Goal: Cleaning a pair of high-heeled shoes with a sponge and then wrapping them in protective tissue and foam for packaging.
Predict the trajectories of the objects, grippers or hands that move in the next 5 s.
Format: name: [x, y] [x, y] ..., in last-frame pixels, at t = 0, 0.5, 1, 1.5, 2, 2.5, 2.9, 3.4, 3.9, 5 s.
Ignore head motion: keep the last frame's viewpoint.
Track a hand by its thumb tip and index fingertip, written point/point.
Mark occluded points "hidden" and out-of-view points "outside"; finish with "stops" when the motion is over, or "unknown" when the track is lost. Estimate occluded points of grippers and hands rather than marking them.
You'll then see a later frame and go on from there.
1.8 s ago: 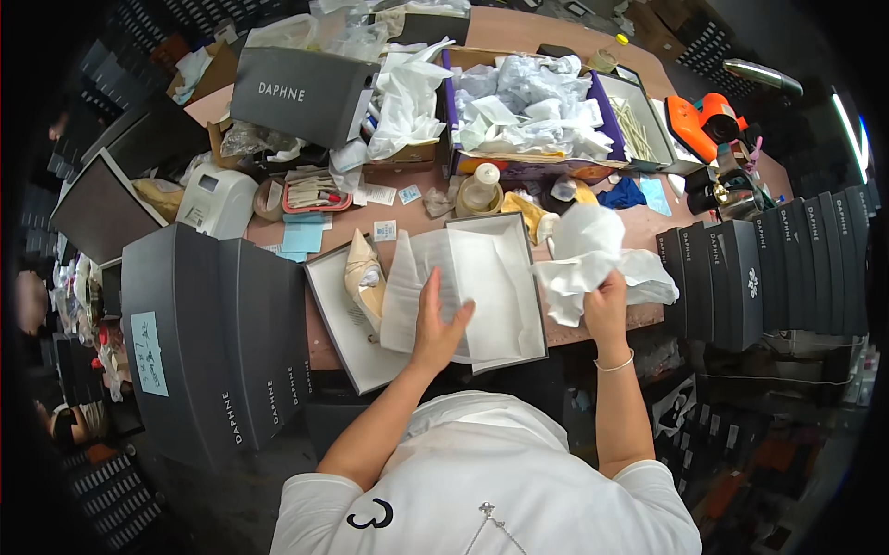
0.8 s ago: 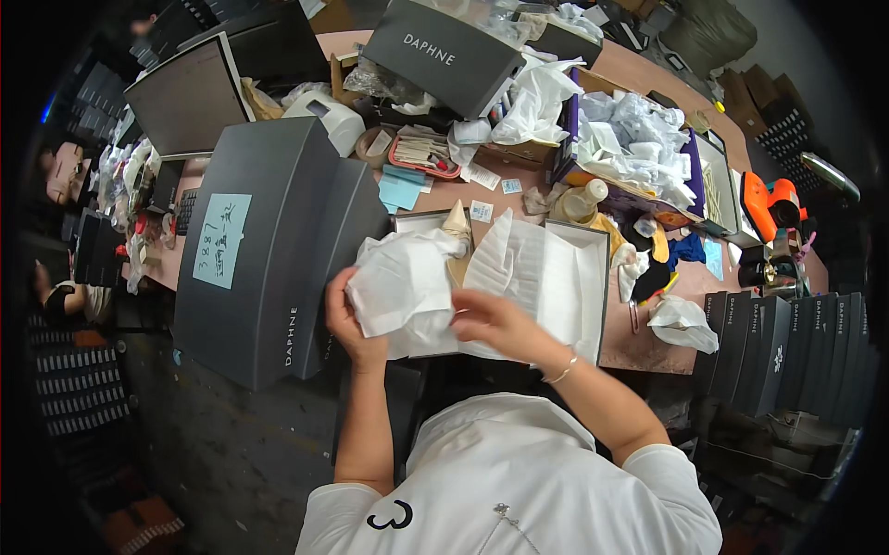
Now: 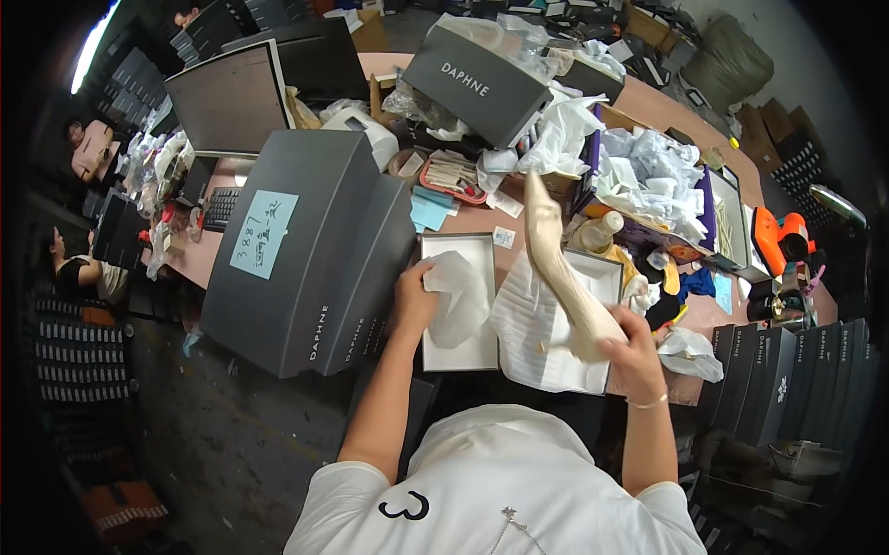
beige high-heeled shoe: [563, 277] [512, 329] [497, 337] [535, 359] [525, 321] [545, 301] [572, 300] hidden hidden hidden
white tissue shoe bag: [456, 296] [436, 277] [442, 278] [457, 286] [478, 273] [537, 295] [571, 291] [483, 230] [669, 378] [665, 360]
white foam sheet: [539, 333] [539, 333] [539, 333] [539, 333] [539, 333] [539, 333] [539, 333] [539, 333] [530, 305] [576, 327]
left hand: [442, 276]/[440, 260] [419, 265]/[421, 253] [479, 311]/[467, 272] [446, 264]/[447, 247] [441, 302]/[456, 274] [539, 382]/[567, 360] [536, 411]/[574, 390] [487, 302]/[453, 261] [594, 337]/[583, 345] [542, 310]/[512, 274]
right hand: [597, 347]/[593, 336] [537, 390]/[532, 362] [508, 402]/[504, 375] [592, 396]/[572, 375] [586, 333]/[552, 333] [545, 353]/[536, 316] [558, 319]/[545, 293] [585, 353]/[594, 321] [674, 395]/[666, 376] [653, 370]/[657, 364]

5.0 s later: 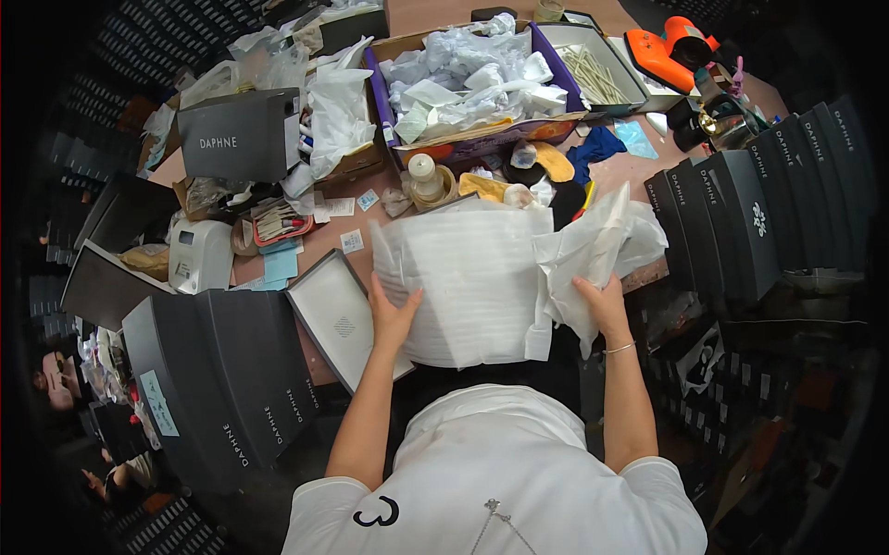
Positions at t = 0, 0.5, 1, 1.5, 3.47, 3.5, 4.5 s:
white tissue shoe bag: [583, 266] [512, 298] [701, 236] [558, 240] [450, 254] [450, 254] hidden
white foam sheet: [465, 284] [432, 281] [584, 260] [461, 298] [526, 242] [529, 238] [528, 248]
shoe wrapped in white tissue: [645, 236] [645, 236] [645, 236] [645, 236] [616, 239] [614, 240] [451, 304]
left hand: [420, 291]/[377, 272] [432, 294]/[432, 285] [556, 274]/[562, 255] [398, 316]/[394, 310] [524, 298]/[519, 276] [535, 292]/[531, 269] [395, 304]/[383, 252]
right hand: [579, 280]/[585, 266] [539, 314]/[518, 285] [691, 277]/[686, 252] [568, 263]/[576, 235] [643, 256]/[665, 232] [642, 257]/[658, 234] [523, 356]/[517, 305]

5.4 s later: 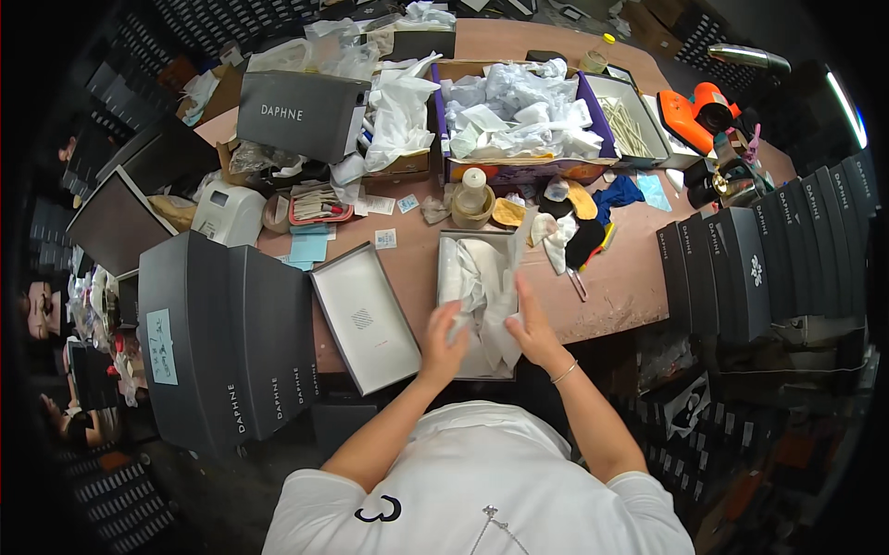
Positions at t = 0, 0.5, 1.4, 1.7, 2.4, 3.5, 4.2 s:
white foam sheet: [508, 289] [472, 298] hidden hidden hidden hidden hidden
grey shoebox base: [478, 305] [478, 305] [567, 322] [753, 288] [751, 276] stops
grey shoebox lid: [364, 319] [365, 311] [559, 303] [780, 272] stops
grey shoebox base: [215, 340] [215, 340] [215, 340] [215, 340] [233, 331] [461, 335] [438, 334]
grey shoebox lid: [167, 343] [167, 343] [167, 343] [167, 343] [180, 343] [460, 322] [426, 324]
blue handwritten note: [161, 345] [161, 345] hidden hidden [167, 354] [459, 344] [613, 344]
left hand: [460, 326]/[450, 304] [379, 370]/[385, 364] [523, 334]/[516, 301] [674, 419]/[699, 365] [173, 372]/[174, 366] [444, 358]/[434, 345] [410, 355]/[413, 354]
right hand: [505, 316]/[510, 284] [471, 360]/[473, 322] [596, 333]/[610, 291] [785, 283]/[792, 266] [429, 423]/[410, 385] [464, 336]/[462, 322] [615, 353]/[610, 353]

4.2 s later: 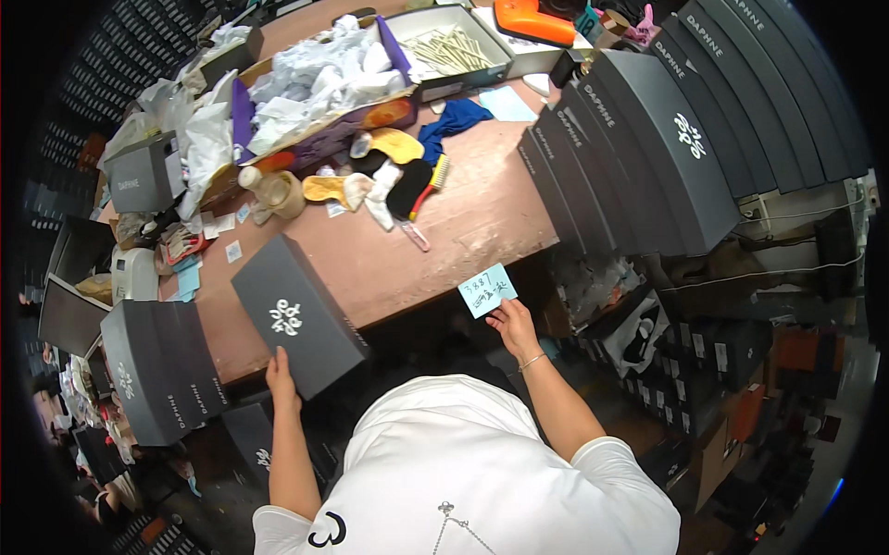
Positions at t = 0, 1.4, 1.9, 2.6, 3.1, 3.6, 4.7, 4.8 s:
grey shoebox base: [308, 322] [301, 321] [300, 322] [315, 322] [290, 311] [296, 307] [328, 283] [328, 283]
grey shoebox lid: [288, 316] [274, 320] [273, 320] [278, 301] [247, 285] [257, 282] [257, 312] [250, 315]
blue handwritten note: [488, 290] [564, 300] [565, 296] [576, 295] hidden hidden hidden hidden
beige high-heeled shoe: hidden hidden hidden hidden hidden hidden [316, 255] [334, 249]
left hand: [279, 349]/[289, 347] [278, 363]/[294, 365] [279, 363]/[300, 366] [288, 355]/[307, 345] [239, 322]/[274, 304] [251, 330]/[287, 312] [238, 354]/[225, 341] [271, 345]/[258, 325]
right hand: [503, 299]/[496, 300] [571, 311]/[563, 309] [572, 308]/[565, 306] [581, 305]/[576, 304] [619, 279]/[610, 278] [487, 292]/[481, 289] [340, 309]/[329, 260] [360, 273]/[344, 235]

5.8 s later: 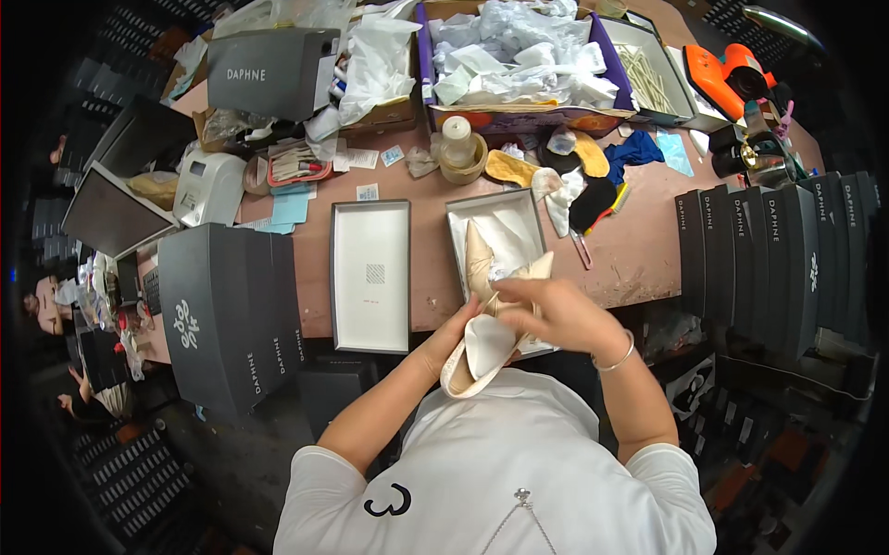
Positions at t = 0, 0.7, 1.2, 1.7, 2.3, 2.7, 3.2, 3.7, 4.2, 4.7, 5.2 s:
beige high-heeled shoe: [493, 333] [456, 310] [447, 318] [465, 315] [441, 323] [454, 325] [448, 316] [456, 346] [445, 310] [452, 316] [462, 328]
white shoe toe insert: [485, 344] [523, 224] [500, 243] [470, 269] [438, 334] [448, 309] [438, 294] [428, 305] [432, 290] [443, 290] hidden
crumpled white paper wad: [497, 278] [497, 278] [497, 278] [497, 278] [497, 278] [497, 278] [502, 277] [501, 279] [512, 289] [448, 308] [453, 301]
left hand: [468, 291]/[512, 310] [434, 297]/[460, 290] [425, 307]/[443, 297] [415, 297]/[471, 291] [410, 315]/[445, 304] [420, 314]/[453, 301] [427, 308]/[458, 299] [442, 320]/[434, 301] [428, 295]/[440, 284] [435, 296]/[443, 287] [445, 309]/[457, 296]
right hand: [502, 320]/[494, 290] [506, 227]/[506, 220] [510, 247]/[515, 225] [491, 268]/[477, 257] [458, 352]/[454, 341] [463, 330]/[467, 323] [516, 279]/[514, 265] [432, 295]/[419, 247] [498, 305]/[508, 291] [454, 322]/[462, 310] [454, 312]/[458, 246]

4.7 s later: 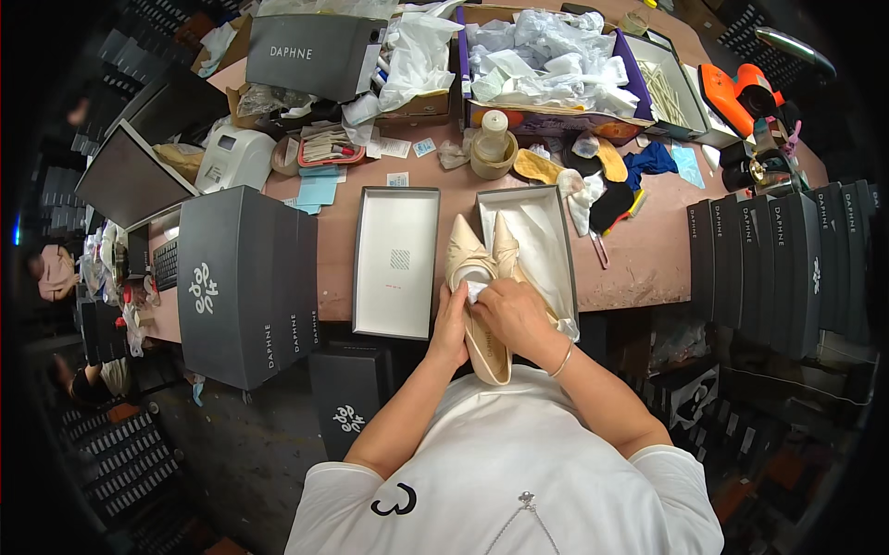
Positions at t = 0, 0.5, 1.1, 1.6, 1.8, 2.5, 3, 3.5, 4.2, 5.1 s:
beige high-heeled shoe: [476, 302] [485, 313] [391, 220] [394, 237] stops
beige high-heeled shoe: [510, 254] [510, 254] [526, 264] [528, 285] [517, 295] [499, 310] [494, 296] [498, 303] [509, 305] [479, 306]
crumpled white paper wad: hidden hidden hidden hidden hidden [529, 214] [529, 214] [529, 214] [529, 214] [507, 226]
white shoe toe insert: hidden hidden hidden hidden hidden hidden [473, 277] [475, 284] [490, 284] [460, 296]
left hand: [462, 280]/[468, 273] [471, 293]/[482, 282] [432, 258]/[436, 249] [465, 258]/[507, 251] [453, 270]/[491, 261] [449, 287]/[482, 280] [445, 282]/[475, 274] [453, 294]/[485, 288] [459, 286]/[501, 285] [462, 308]/[471, 297]
right hand: [479, 306]/[488, 294] [481, 296]/[489, 231] [511, 311]/[520, 298] [505, 254]/[514, 246] [494, 274]/[502, 270] [480, 285]/[484, 274] [491, 284]/[499, 268] [518, 287]/[526, 291] [544, 285]/[550, 274] [494, 249]/[494, 214]

